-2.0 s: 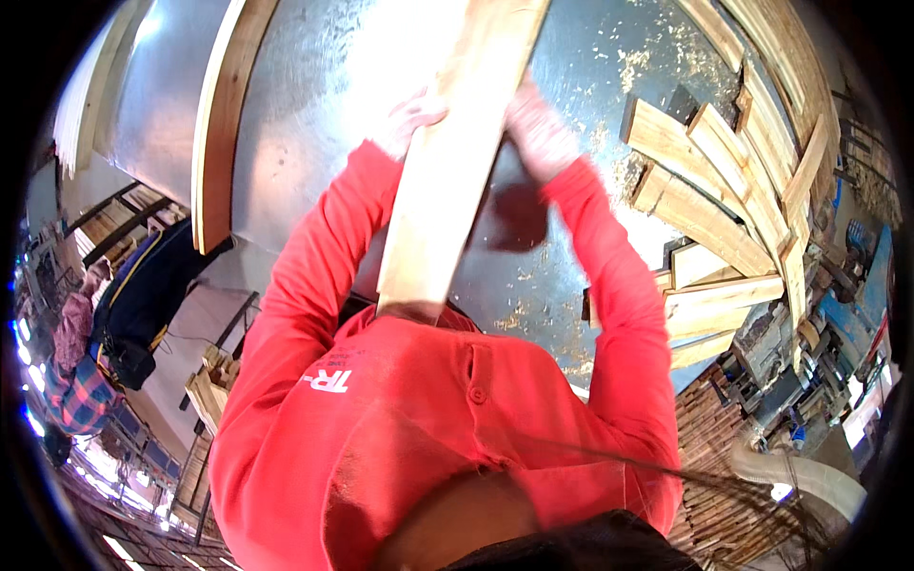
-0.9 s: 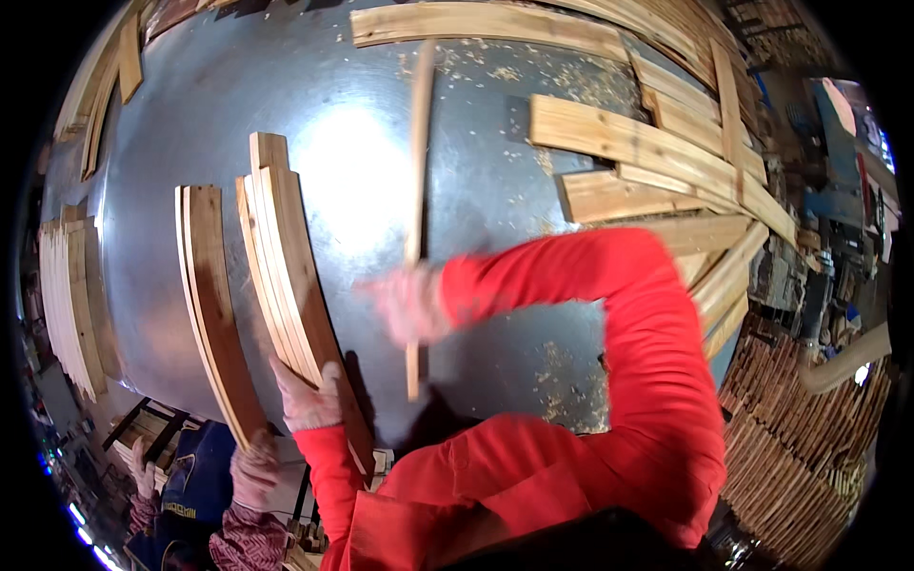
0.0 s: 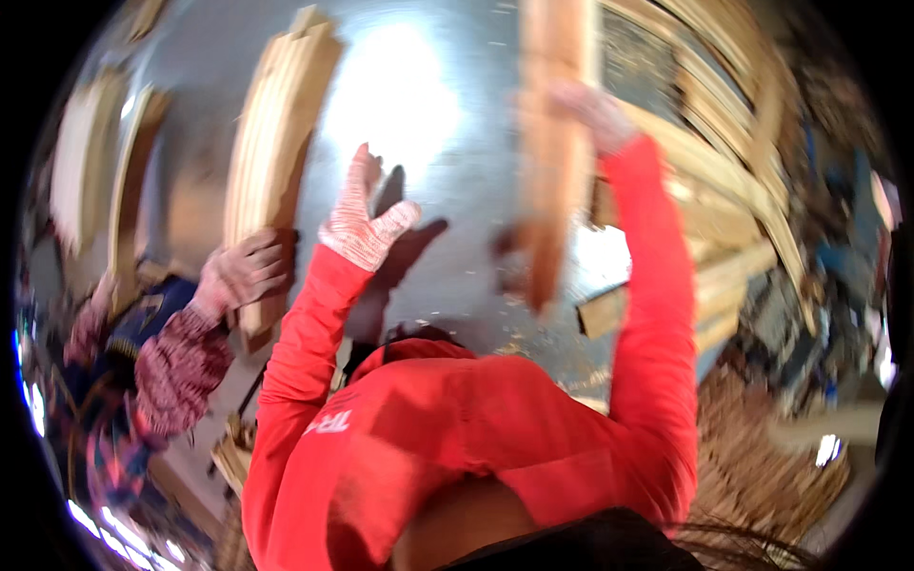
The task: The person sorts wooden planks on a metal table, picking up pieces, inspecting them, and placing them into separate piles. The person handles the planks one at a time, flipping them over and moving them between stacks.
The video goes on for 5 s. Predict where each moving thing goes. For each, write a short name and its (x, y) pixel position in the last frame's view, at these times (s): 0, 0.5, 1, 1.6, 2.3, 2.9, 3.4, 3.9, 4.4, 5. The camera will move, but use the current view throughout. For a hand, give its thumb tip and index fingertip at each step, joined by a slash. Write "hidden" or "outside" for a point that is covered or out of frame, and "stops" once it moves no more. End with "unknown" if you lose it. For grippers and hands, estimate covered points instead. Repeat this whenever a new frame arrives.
knotty wooden plank: (554, 128) (432, 142) (335, 196) (380, 187) (421, 159) (424, 168) (451, 181) (456, 171) (475, 193) (315, 144)
long wooden plank: (537, 26) (541, 56) (496, 111) outside outside stops
knotty wooden plank: hidden hidden hidden (741, 195) (667, 138) (484, 191) (498, 187) (477, 185) hidden hidden
pale wooden plank: hidden hidden hidden hidden (741, 192) (715, 159) (521, 169) (447, 194) (456, 193) hidden
pale wooden plank: hidden hidden hidden hidden hidden hidden hidden (742, 189) (653, 160) hidden
left hand: (407, 206)/(366, 155) (440, 177)/(426, 177) (344, 207)/(338, 208) (389, 235)/(385, 229) (409, 212)/(401, 204) (426, 191)/(417, 180) (439, 181)/(447, 176) (416, 190)/(423, 183) (457, 178)/(441, 171) (310, 212)/(270, 170)
right hand: (555, 96)/(540, 85) (624, 125)/(643, 84) (574, 199)/(605, 141) outside (613, 121)/(624, 79) (661, 143)/(700, 105) (522, 181)/(541, 154) (749, 210)/(763, 177) (637, 135)/(651, 92) (507, 213)/(513, 203)

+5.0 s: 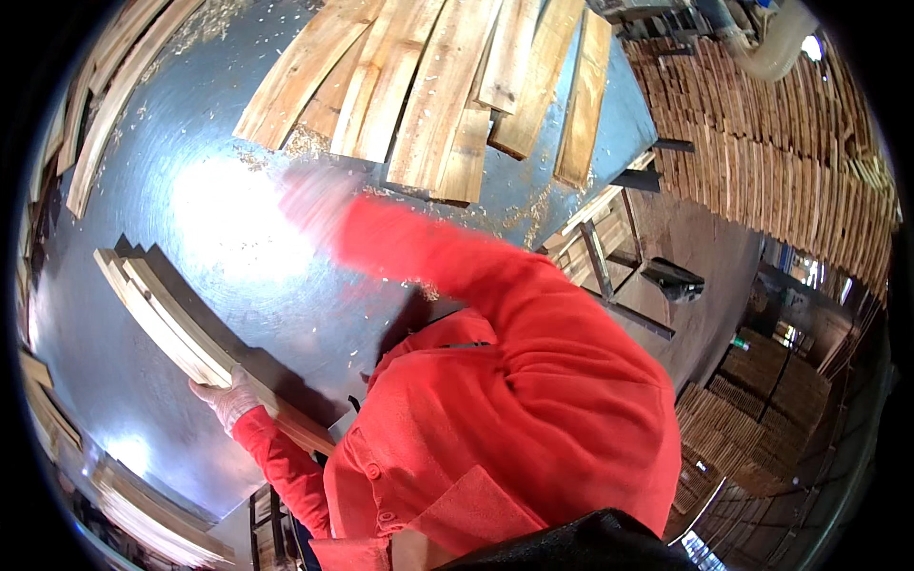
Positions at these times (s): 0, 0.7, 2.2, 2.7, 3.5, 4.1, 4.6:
knotty wooden plank: (186, 335) (192, 372) (149, 453) (149, 453) hidden hidden hidden
yellowish wooden plank: (583, 100) (309, 37) (248, 196) (239, 237) (192, 237) (208, 278) (181, 253)
pale wooden plank: hidden outside (276, 12) (223, 230) hidden hidden hidden
pale wooden plank: hidden hidden hidden (309, 28) (234, 186) hidden hidden
pale wooden plank: hidden hidden hidden hidden outside (262, 120) (183, 243)
left hand: (231, 369)/(188, 383) (232, 396)/(198, 413) (310, 338)/(280, 311) (292, 293)/(296, 267) (277, 333)/(247, 324) (263, 345)/(251, 331) (268, 345)/(217, 354)
right hand: (277, 224)/(283, 206) (381, 194)/(421, 116) (291, 35)/outside (261, 235)/(271, 219) (248, 218)/(249, 215) (311, 64)/(276, 73) (259, 72)/(218, 47)

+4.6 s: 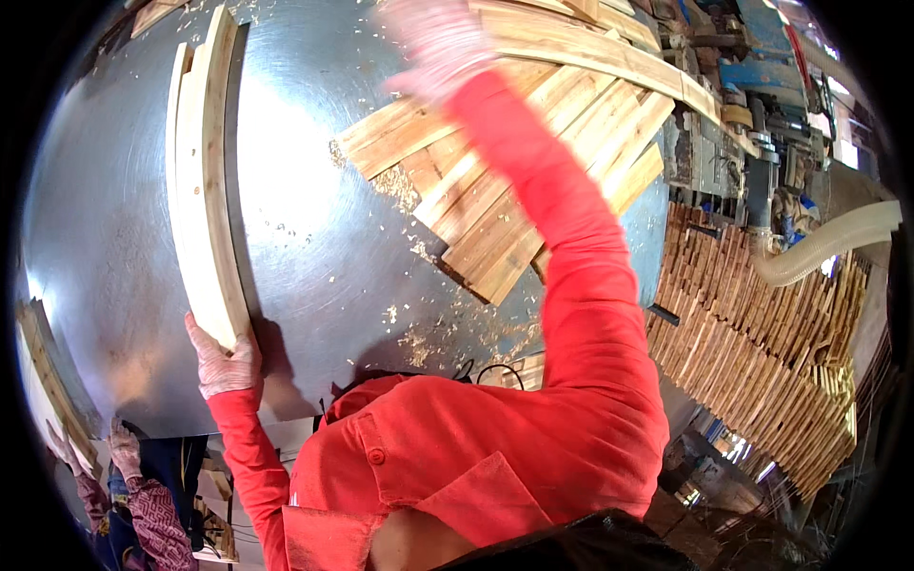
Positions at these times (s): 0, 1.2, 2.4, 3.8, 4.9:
yellowish wooden plank: (207, 186) (165, 172) (165, 172) hidden hidden
knotty wooden plank: (600, 50) (570, 32) (275, 176) (304, 182) (210, 236)
pale wooden plank: hidden hidden hidden (389, 185) (229, 246)
left hand: (240, 331)/(187, 307) (230, 372)/(201, 348) (261, 222)/(255, 222) (290, 243)/(286, 231) (236, 335)/(215, 312)
right hand: (397, 78)/(384, 21) (538, 45)/(566, 2) (369, 161)/(359, 155) (378, 307)/(370, 297) (325, 225)/(328, 226)

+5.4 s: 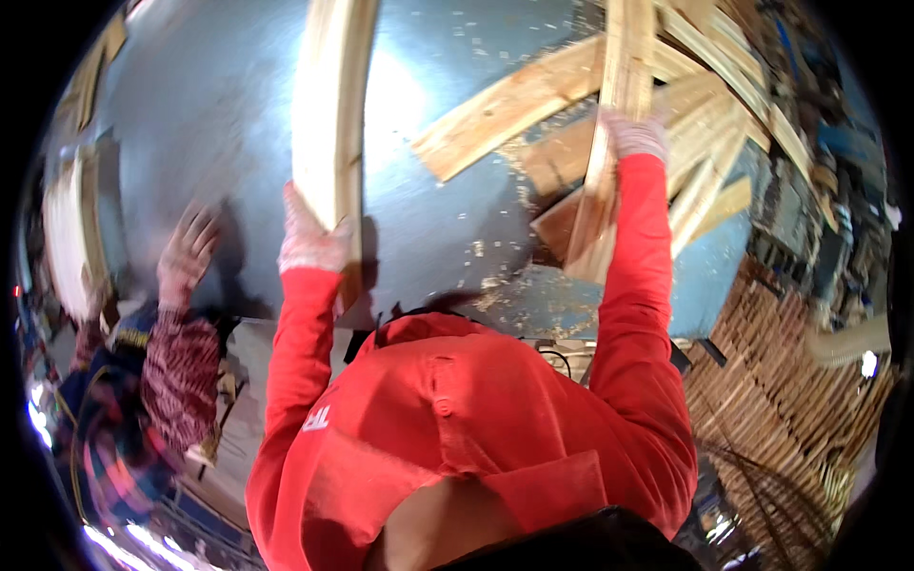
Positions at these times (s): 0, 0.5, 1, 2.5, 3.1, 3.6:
knotty wooden plank: (331, 128) (278, 121) (139, 169) hidden hidden hidden
pale wooden plank: (617, 128) (297, 124) hidden hidden hidden hidden
short knotty wooden plank: (514, 103) (488, 109) (384, 87) (339, 126) (340, 153) (203, 197)
long pale wooden plank: hidden hidden (691, 54) (280, 158) (376, 119) (334, 124)
wide wooden plank: hidden hidden hidden (509, 103) (373, 104) (337, 124)
left hand: (347, 223)/(283, 191) (297, 169)/(332, 159) (392, 188)/(368, 138) (328, 238)/(325, 220) (377, 253)/(326, 209) (227, 252)/(201, 244)
right hand: (588, 115)/(653, 103) (455, 73)/(516, 59) (431, 73)/(484, 18) (536, 47)/(544, 42) (341, 129)/(392, 79) (324, 137)/(356, 123)

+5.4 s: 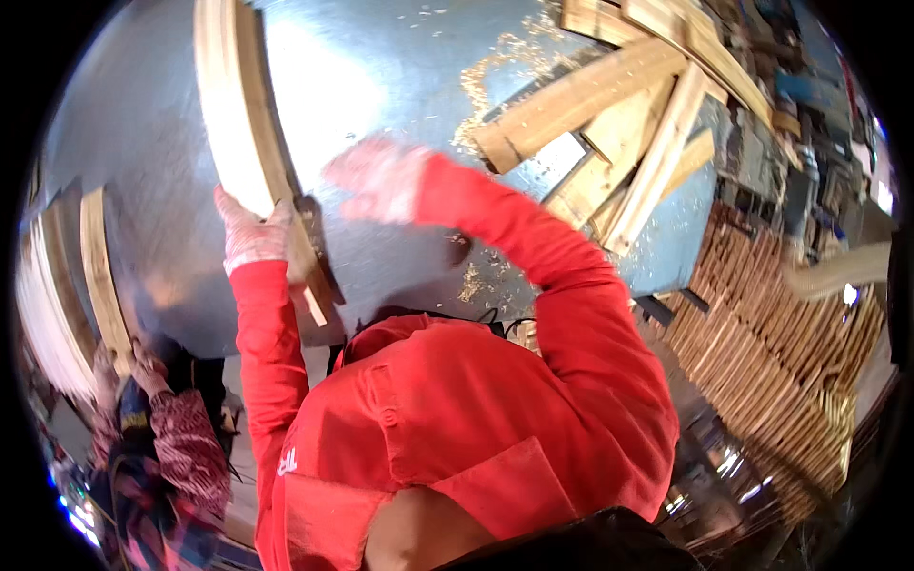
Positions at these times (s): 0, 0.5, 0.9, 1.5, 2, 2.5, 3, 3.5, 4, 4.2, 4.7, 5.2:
long pale wooden plank: (246, 143) (233, 168) (218, 218) (119, 296) (46, 258) hidden (97, 121) (246, 132) (201, 241) (237, 218) (186, 196) (203, 82)
tan wooden plank: (578, 100) (469, 58) (375, 126) (257, 155) (213, 159) (168, 166) (168, 166) (168, 166) (168, 166) hidden hidden hidden
long tan wooden plank: hidden hidden (583, 7) (583, 7) outside (185, 136) (170, 157) stops
pale wooden plank: hidden hidden hidden hidden hidden hidden outside (378, 253) (303, 171) (309, 139) hidden hidden
orange-tinted wooden plank: hidden hidden hidden hidden hidden hidden (690, 48) (557, 107) (390, 90) (405, 82) (345, 112) (220, 138)
left hand: (285, 194)/(232, 179) (279, 214)/(219, 192) (296, 202)/(230, 183) (192, 300)/(169, 268) (203, 284)/(187, 229) (111, 426)/(85, 388) (221, 257)/(199, 212) (270, 240)/(216, 217) (299, 288)/(236, 254) (317, 281)/(253, 247) (299, 237)/(225, 208) (169, 200)/(206, 176)
right hand: (376, 178)/(365, 137) (395, 32)/(364, 13) (344, 60)/(415, 19) (239, 195)/(271, 142) (428, 29)/outside (211, 92)/(160, 130) outside (414, 209)/(396, 198) (292, 212)/(257, 183) (401, 107)/(365, 52) (312, 22)/(348, 40) (603, 48)/outside

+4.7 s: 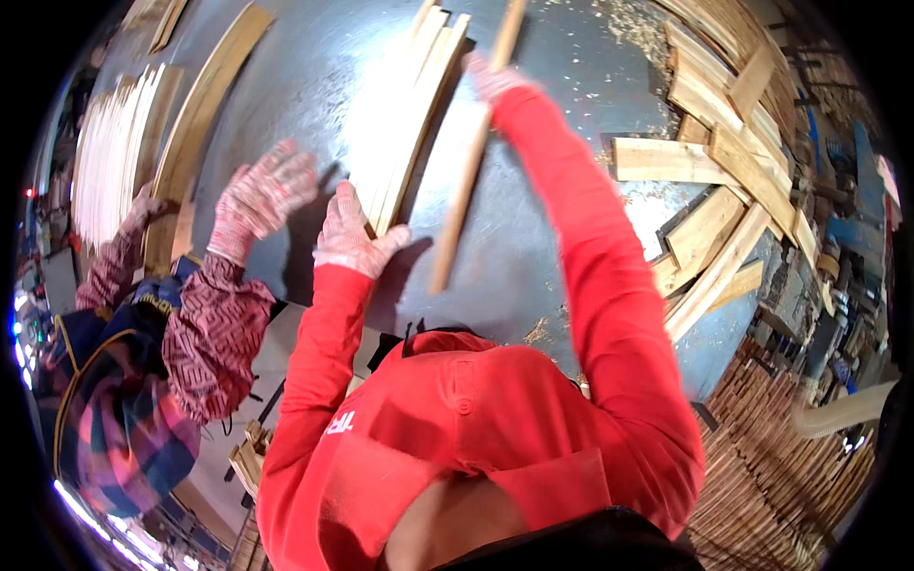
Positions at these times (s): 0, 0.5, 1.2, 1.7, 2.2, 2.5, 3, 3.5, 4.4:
long pale wooden plank: (407, 128) (554, 64) (554, 64) (554, 64) (554, 64) hidden hidden hidden hidden
orange-tinted wooden plank: (478, 143) (358, 119) hidden hidden hidden hidden hidden hidden hidden
yellowish wooden plank: (678, 161) (678, 161) (604, 260) (544, 148) (439, 186) (396, 173) (430, 159) (372, 111) hidden
pale knotty wooden plank: hidden (736, 123) (702, 224) (687, 201) (565, 206) (523, 178) (523, 178) (529, 167) (432, 165)
tan wooden plank: hidden hidden hidden hidden hidden hidden (737, 170) (737, 170) (653, 157)
left hand: (401, 236)/(339, 183) (295, 147)/(331, 147) (552, 279)/(550, 273) (471, 226)/(454, 186) (420, 206)/(404, 203) (395, 164)/(387, 172) (335, 182)/(327, 157) (339, 142)/(340, 144) (417, 157)/(418, 158)
right hand: (468, 55)/(485, 83) (685, 148)/(707, 96) (672, 201)/(678, 163) (649, 172)/(641, 151) (543, 131)/(561, 128) (430, 223)/(449, 184) (536, 153)/(532, 121) (495, 247)/(536, 203) (619, 179)/(598, 124)

